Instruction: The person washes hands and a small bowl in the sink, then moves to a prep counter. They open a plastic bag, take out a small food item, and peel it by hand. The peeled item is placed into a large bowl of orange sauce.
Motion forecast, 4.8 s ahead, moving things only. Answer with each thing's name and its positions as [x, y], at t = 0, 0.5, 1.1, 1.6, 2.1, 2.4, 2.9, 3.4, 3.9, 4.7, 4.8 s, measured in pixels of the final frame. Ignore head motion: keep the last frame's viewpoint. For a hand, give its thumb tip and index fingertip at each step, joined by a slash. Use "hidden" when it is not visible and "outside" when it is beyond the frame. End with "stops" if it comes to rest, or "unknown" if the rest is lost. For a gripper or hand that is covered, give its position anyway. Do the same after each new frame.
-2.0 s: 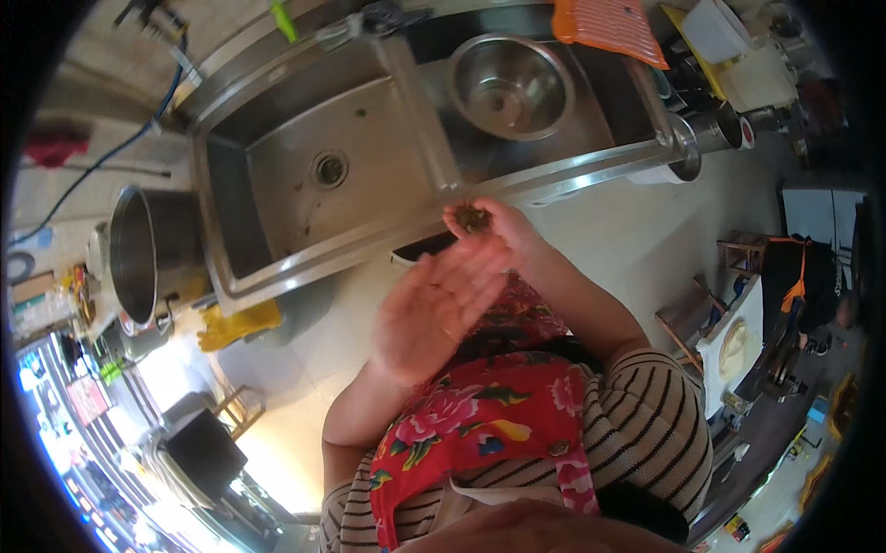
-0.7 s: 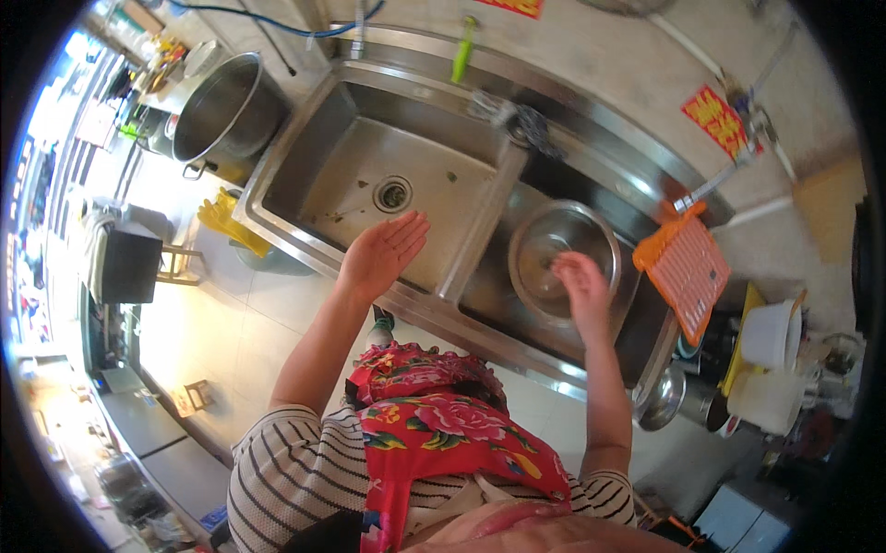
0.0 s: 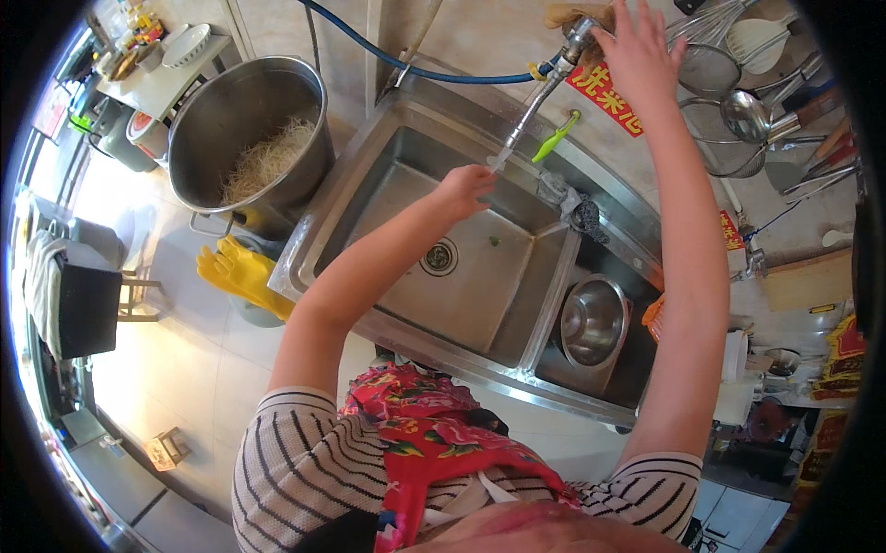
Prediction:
left hand: [486, 169]/[494, 170] [462, 210]/[471, 195] [499, 190]/[487, 198] [415, 229]/[423, 215] [333, 309]/[335, 291] [339, 315]/[340, 296] [343, 311]/[344, 293] [347, 301]/[346, 287] [339, 295]/[339, 279] [330, 289]/[332, 277] [330, 283]/[332, 272]
right hand: [625, 26]/[632, 14] [482, 179]/[474, 174] [512, 186]/[510, 183] [508, 152]/[499, 146] [504, 247]/[517, 241] [411, 258]/[421, 234] [430, 278]/[429, 271] [387, 302]/[379, 294] [434, 310]/[424, 297] [439, 269]/[435, 259] [445, 249]/[440, 236]

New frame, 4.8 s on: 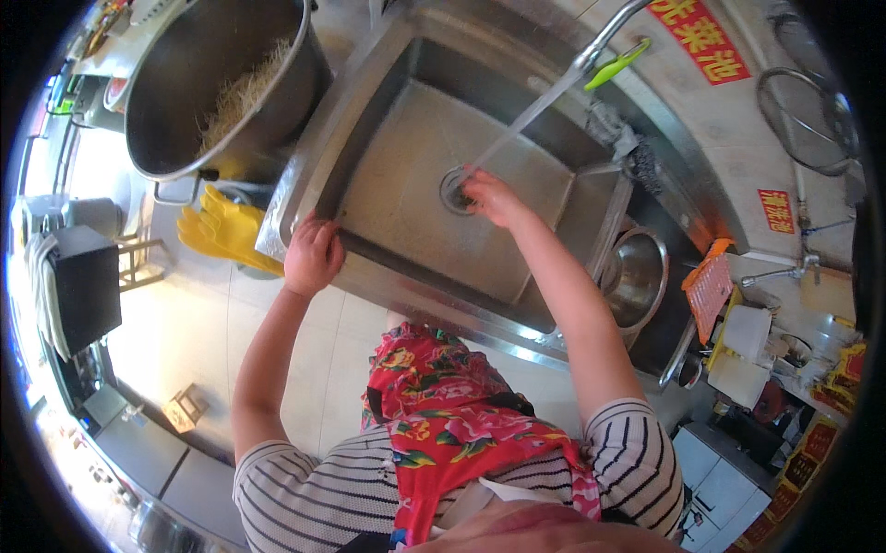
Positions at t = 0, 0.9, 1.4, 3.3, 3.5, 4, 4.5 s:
left hand: [335, 236]/[336, 223] [389, 231]/[385, 216] [472, 260]/[473, 234] [136, 424]/[130, 415] [130, 419]/[126, 412] [100, 404]/[97, 398] [90, 406]/[88, 402]
right hand: [467, 189]/[461, 173] [531, 231]/[526, 216] [557, 265]/[550, 251] [141, 371]/[141, 370] [123, 374]/[123, 373] [71, 345]/[75, 346] [82, 330]/[81, 326]

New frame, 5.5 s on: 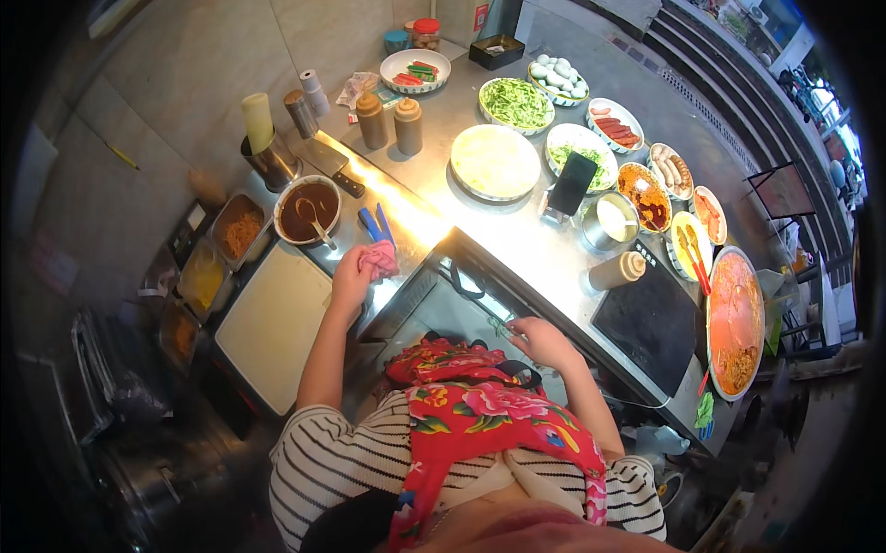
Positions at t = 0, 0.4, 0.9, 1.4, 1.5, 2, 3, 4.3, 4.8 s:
pink cloth: [379, 257] [449, 276] [415, 297] [388, 286] [391, 277] [381, 275] [406, 264] hidden hidden
left hand: [373, 263]/[375, 251] [416, 291]/[420, 271] [402, 281]/[415, 277] [366, 258]/[362, 265] [371, 258]/[358, 257] [388, 283]/[378, 283] [445, 425]/[438, 419] outside [386, 552]/[383, 550]
right hand: [510, 338]/[507, 323] [453, 270]/[444, 262] [431, 289]/[404, 289] [490, 294]/[473, 293] [507, 291]/[493, 289] [528, 299]/[515, 296] [497, 356]/[489, 358] outside [274, 534]/[270, 526]

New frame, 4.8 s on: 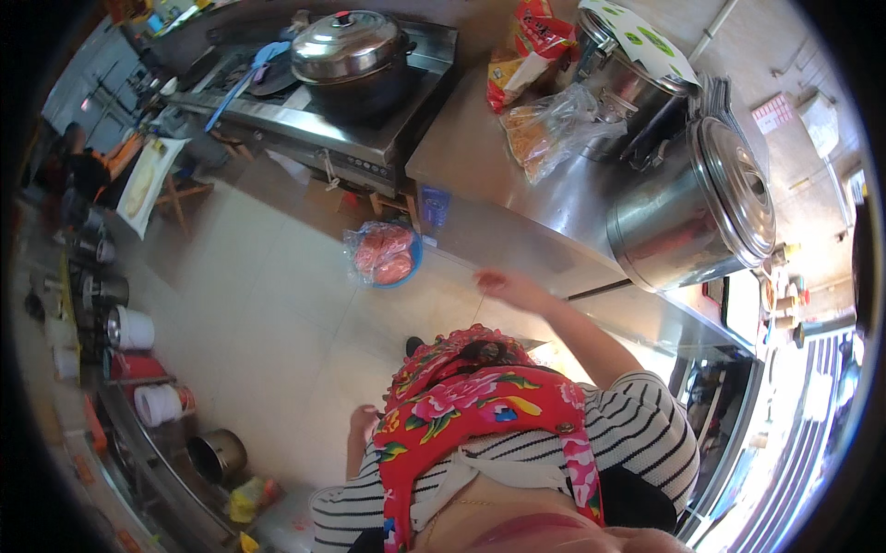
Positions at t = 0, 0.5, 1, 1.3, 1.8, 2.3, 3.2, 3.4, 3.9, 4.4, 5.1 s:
clear plastic bag of food: [545, 131] [538, 127] [526, 132] [523, 132] [455, 93] [452, 85] [458, 88] [481, 107] [523, 105] [545, 82] [524, 133]
large ridged steel pot lid: [738, 189] [738, 189] [738, 189] [738, 189] [738, 189] [720, 168] [714, 145] [736, 152] stops
left hand: [380, 409]/[377, 403] [375, 254]/[373, 244] [498, 183]/[504, 158] [487, 182]/[496, 151] [439, 121]/[445, 123] [440, 91]/[441, 98] [446, 98]/[443, 103] [461, 125]/[453, 127] [464, 118]/[474, 113] [497, 88]/[507, 81] [535, 182]/[531, 174]
right hand: [481, 289]/[476, 278] [550, 132]/[564, 127] [514, 163]/[526, 148] [507, 146]/[513, 132] [647, 123]/[658, 108] [753, 180]/[748, 168] [748, 178]/[743, 163] [729, 168]/[734, 150] [518, 146]/[520, 151] [516, 95]/[506, 88] [539, 186]/[542, 181]

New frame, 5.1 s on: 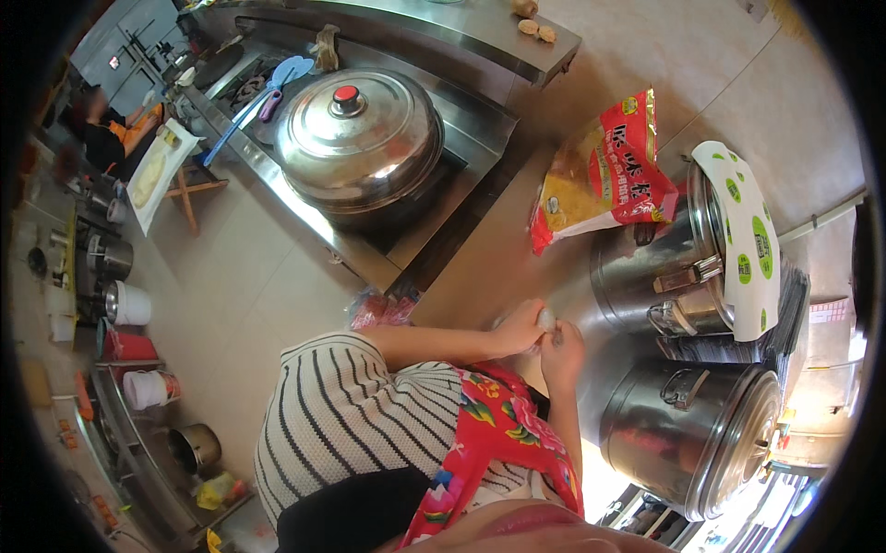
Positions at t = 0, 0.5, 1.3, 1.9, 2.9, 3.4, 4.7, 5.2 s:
clear plastic bag of food: [534, 341] [521, 339] [552, 313] [573, 321] [573, 321] [573, 321] hidden hidden
walnuts: [537, 30] [537, 30] [537, 30] [555, 33] [535, 405] [489, 468] [608, 529] [643, 474]
left hand: [545, 325]/[544, 313] [545, 319]/[540, 317] [576, 237]/[582, 221] [555, 44]/[556, 38] [535, 398]/[539, 405] [482, 469]/[487, 465] [598, 532]/[603, 524] [638, 481]/[640, 471]
right hand: [547, 334]/[552, 327] [539, 341]/[544, 326] [579, 319]/[583, 307] [563, 384]/[569, 367] [536, 407]/[544, 394] [477, 477]/[496, 471] [593, 538]/[608, 529] [626, 478]/[625, 473]

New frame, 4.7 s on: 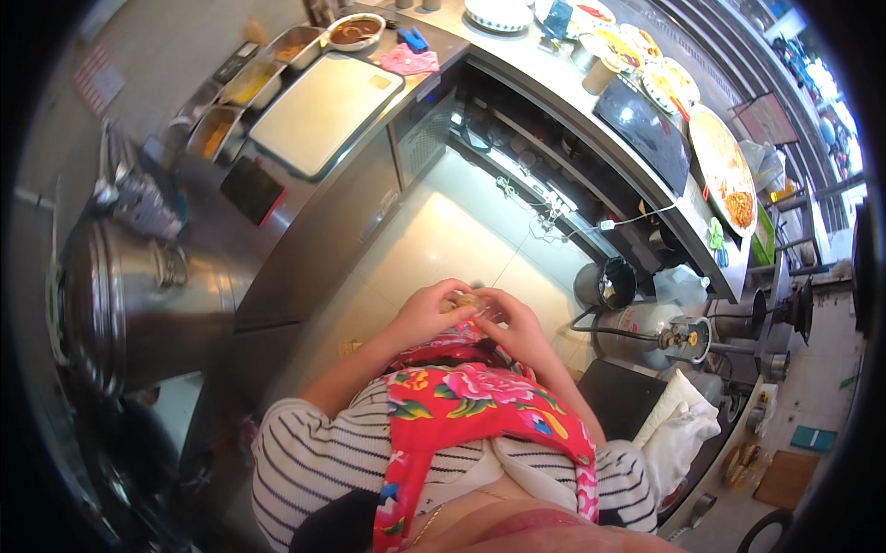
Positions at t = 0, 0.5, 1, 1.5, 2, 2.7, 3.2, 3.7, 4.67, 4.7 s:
walnuts: [467, 300] [402, 226] [386, 280] [426, 241] hidden hidden hidden hidden hidden hidden
red-handled nutcracker: hidden hidden hidden [499, 204] [478, 259] [480, 292] [488, 304] [414, 412] hidden hidden
small white bowl with food: hidden hidden hidden hidden hidden hidden [552, 204] [482, 305] [134, 512] [137, 518]
pair of dark chopsticks: hidden hidden hidden hidden hidden hidden [547, 195] [465, 304] [137, 516] [141, 523]
left hand: [473, 310]/[471, 291] [417, 226]/[411, 216] [405, 266]/[398, 255] [431, 232]/[436, 222] [479, 247]/[485, 251] [476, 277]/[483, 285] [475, 289]/[485, 297] [395, 405]/[407, 406] unknown
right hand: [481, 320]/[477, 290] [486, 181]/[482, 180] [520, 179]/[528, 182] [495, 211]/[497, 214] [496, 274]/[484, 245] [597, 173]/[590, 179] [565, 216]/[567, 230] [502, 313]/[514, 315] [128, 506]/[129, 504] [131, 512]/[131, 510]

